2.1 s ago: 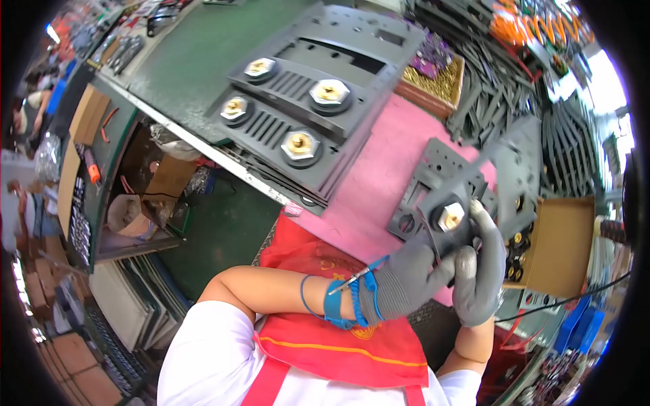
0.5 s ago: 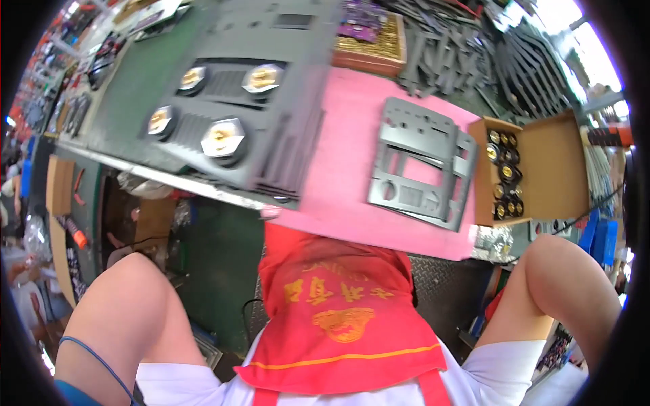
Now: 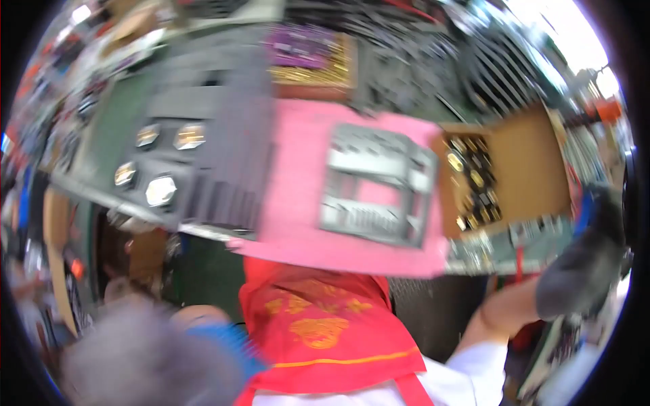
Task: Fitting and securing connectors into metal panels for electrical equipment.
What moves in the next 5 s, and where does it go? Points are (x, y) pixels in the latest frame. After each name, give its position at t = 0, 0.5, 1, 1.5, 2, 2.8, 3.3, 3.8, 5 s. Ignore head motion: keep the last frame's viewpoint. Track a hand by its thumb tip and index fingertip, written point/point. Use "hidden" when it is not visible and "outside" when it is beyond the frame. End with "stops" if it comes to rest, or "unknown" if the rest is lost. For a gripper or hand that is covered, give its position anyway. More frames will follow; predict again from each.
grey metal panel: (371, 183) (382, 167) (380, 195) (368, 190) stops
black and brass connector: hidden hidden hidden (371, 222) (351, 194) (350, 217) (364, 223) (342, 247) (307, 259)
left hand: (269, 319)/(273, 296) (375, 227)/(375, 218) (361, 249)/(372, 234) (364, 254)/(365, 225) (346, 212)/(345, 203) (350, 227)/(350, 227) (356, 239)/(351, 235) (329, 253)/(342, 248) (289, 263)/(302, 260)
right hand: (566, 213)/(569, 188) (452, 187)/(456, 162) (469, 194)/(477, 167) (391, 238)/(378, 197) (359, 209)/(364, 184) (355, 240)/(354, 216) (368, 240)/(377, 212) (330, 310)/(310, 303) (338, 259)/(348, 242)

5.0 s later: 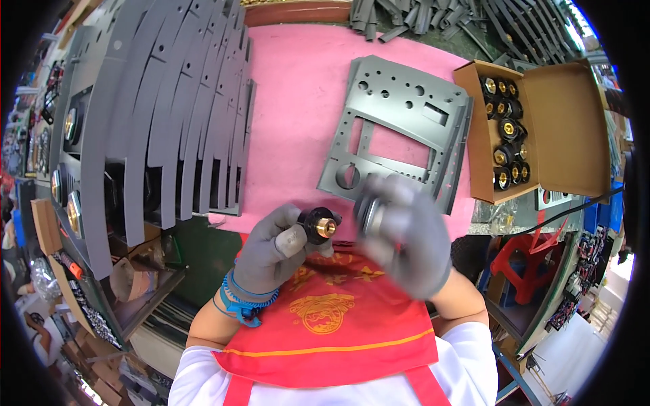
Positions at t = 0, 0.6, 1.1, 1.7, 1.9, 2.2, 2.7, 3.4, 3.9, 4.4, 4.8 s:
grey metal panel: (394, 137) (390, 149) (385, 149) (389, 142) (391, 143) (391, 141) (391, 142) (394, 148) (391, 139) stops
black and brass connector: (320, 225) (347, 212) (351, 202) (352, 195) (352, 196) (356, 197) (356, 197) (349, 197) (340, 178) stops
hex nut with black collar: (368, 215) (382, 169) (371, 181) (348, 194) (348, 195) (350, 196) (348, 196) (347, 195) (339, 176) stops
black and brass connector: hidden hidden hidden hidden hidden hidden hidden hidden (502, 157) (403, 200) (368, 210)
hex nut with black collar: hidden hidden hidden hidden hidden hidden hidden hidden hidden (418, 200) (381, 214)
left hand: (297, 233)/(314, 226) (303, 205)/(339, 212) (317, 189)/(355, 194) (322, 187)/(356, 188) (325, 187)/(360, 188) (325, 188)/(360, 186) (327, 190)/(359, 194) (326, 194)/(318, 194) (316, 169)/(302, 166) (395, 239)/(393, 193) (351, 231)/(353, 216)
right hand: (360, 224)/(374, 204) (385, 190)/(396, 172) (371, 208)/(377, 188) (372, 217)/(364, 191) (363, 224)/(361, 195) (369, 221)/(364, 194) (362, 215)/(365, 192) (458, 168)/(463, 128) (491, 157)/(505, 150) (399, 221)/(426, 169) (372, 248)/(389, 190)

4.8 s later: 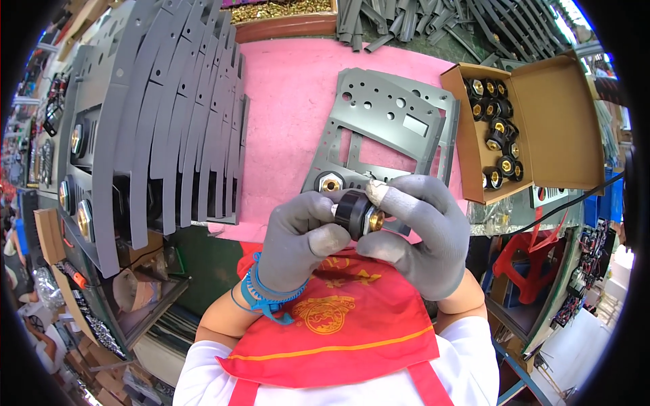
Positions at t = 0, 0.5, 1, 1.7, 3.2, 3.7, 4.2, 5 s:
grey metal panel: (378, 144) (378, 144) (378, 144) (367, 170) (384, 162) (392, 163) (372, 173) (373, 152)
black and brass connector: (330, 185) (330, 185) (330, 185) (316, 189) (335, 177) (346, 176) (323, 190) (325, 182)
hex nut with black collar: (329, 183) (329, 183) (329, 183) (315, 188) (334, 178) (345, 177) (322, 190) (323, 181)
black and brass connector: (355, 214) (358, 216) (342, 230) (350, 260) (388, 220) (398, 220) (381, 240) (384, 238)
hex nut with black collar: (368, 217) (361, 228) (355, 238) (374, 191) (379, 230) (385, 231) (382, 240) (390, 240)
left hand: (341, 235)/(343, 220) (333, 223)/(347, 211) (321, 221)/(357, 219) (336, 256)/(349, 249) (366, 207)/(376, 210) (378, 212)/(387, 211) (362, 221)/(376, 227) (366, 218)/(377, 216)
right hand: (361, 250)/(372, 194) (350, 301)/(331, 298) (355, 267)/(367, 240) (376, 211)/(383, 195) (383, 245)/(374, 230) (379, 251)/(381, 234) (378, 262)/(375, 231) (385, 267)/(376, 224)

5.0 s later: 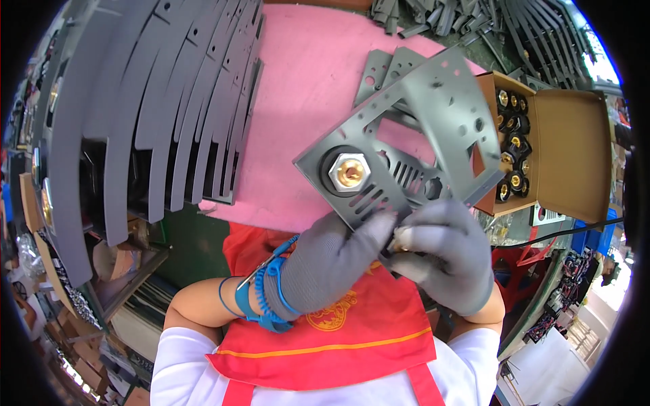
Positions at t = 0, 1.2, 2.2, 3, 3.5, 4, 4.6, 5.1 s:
grey metal panel: (406, 147) (446, 37) stops
grey metal panel: (416, 152) (375, 183) (382, 183) (382, 183) (382, 183) (373, 199) (361, 202) (371, 191)
black and brass connector: (348, 172) (421, 16) stops
hex nut with black collar: (345, 171) (421, 16) stops
black and brass connector: (398, 240) (464, 48) stops
hex nut with black collar: (398, 240) (464, 47) stops
black and brass connector: hidden hidden (359, 221) (348, 272) (351, 282) (368, 257) (364, 260) (367, 253)
hex nut with black collar: hidden hidden (372, 227) (355, 278) (361, 291) (387, 222) (366, 227) (367, 253)
left hand: (384, 217)/(392, 214) (334, 228)/(364, 199) (335, 231)/(347, 209) (317, 265)/(351, 258) (322, 266)/(345, 265) (341, 249)/(365, 251) (340, 253)/(362, 239) (350, 226)/(369, 230)
right hand: (394, 270)/(397, 227) (496, 135)/(502, 105) (374, 244)/(376, 211) (377, 272)/(398, 258) (360, 298)/(367, 290) (382, 237)/(394, 226) (371, 246)/(379, 231) (382, 278)/(377, 258)

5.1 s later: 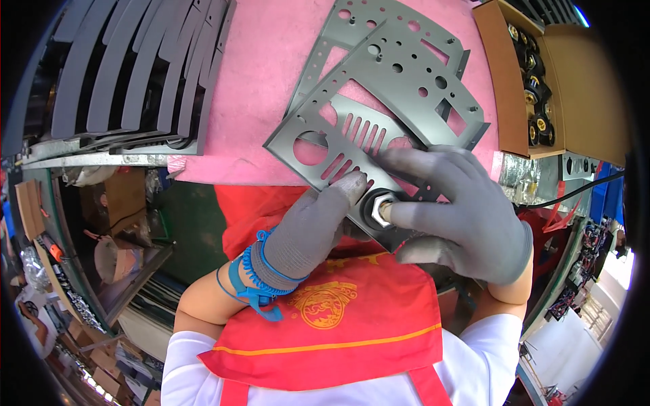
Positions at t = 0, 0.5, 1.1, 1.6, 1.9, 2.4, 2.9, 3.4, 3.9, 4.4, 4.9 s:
grey metal panel: (378, 127) (380, 123) (384, 124) (387, 117) (388, 119) (395, 92) (395, 92) (395, 92) (395, 92) (395, 92) (368, 139)
black and brass connector: (382, 210) (387, 209) (395, 211) (391, 208) (415, 196) (421, 177) (421, 177) (421, 177) (421, 177) (421, 177) hidden
hex nut with black collar: (381, 209) (386, 208) (393, 210) (388, 201) (412, 196) (418, 174) (418, 174) (418, 174) hidden hidden hidden
black and brass connector: hidden hidden hidden hidden hidden (547, 103) (392, 182) (334, 200) (341, 212) (316, 217) (337, 219)
hex nut with black collar: hidden hidden hidden hidden hidden hidden hidden hidden (356, 218) (369, 139) (363, 186)
left hand: (355, 175)/(381, 183) (364, 178)/(383, 186) (375, 196)/(382, 179) (369, 221)/(367, 180) (380, 213)/(398, 203) (366, 226)/(386, 216) (381, 246)/(383, 192) (299, 209)/(325, 194) (300, 213)/(343, 194) (281, 214)/(317, 209) (289, 214)/(343, 204)
right hand: (404, 245)/(396, 214) (397, 236)/(399, 211) (401, 238)/(429, 210) (405, 243)/(404, 217) (487, 176)/(490, 138) (531, 99)/(554, 79) (390, 234)/(402, 175) (363, 303)/(338, 289) (373, 236)/(387, 203) (365, 177)/(380, 152) (375, 215)/(374, 188)

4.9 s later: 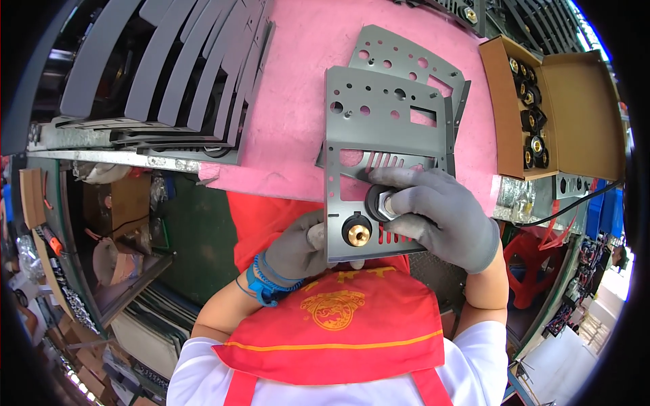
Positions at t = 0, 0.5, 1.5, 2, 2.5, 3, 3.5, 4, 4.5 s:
grey metal panel: (386, 162) (388, 150) (395, 138) (392, 145) (398, 145) outside outside outside outside
grey metal panel: (406, 76) (406, 76) (406, 76) (406, 76) (406, 76) (406, 76) (397, 118) (401, 141) (429, 130)
black and brass connector: (356, 232) (359, 214) (373, 216) (373, 214) (370, 226) outside outside outside outside
hex nut with black collar: (383, 203) (361, 213) (367, 215) (371, 214) (370, 225) outside outside outside outside
black and brass connector: hidden hidden hidden hidden hidden hidden hidden (505, 71) (478, 177)
left hand: (316, 225)/(360, 220) (312, 199)/(366, 201) (332, 206)/(379, 201) (337, 206)/(374, 202) (355, 219)/(371, 216) (412, 135)/(397, 106) (376, 200)/(384, 191) (368, 223)/(376, 213) (426, 244)/(431, 206)
right hand: (391, 229)/(393, 204) (383, 240)/(377, 215) (376, 245)/(375, 206) (400, 241)/(412, 216) (393, 252)/(387, 216) (446, 59)/outside outside (500, 81)/(508, 60) (544, 190)/(470, 123)

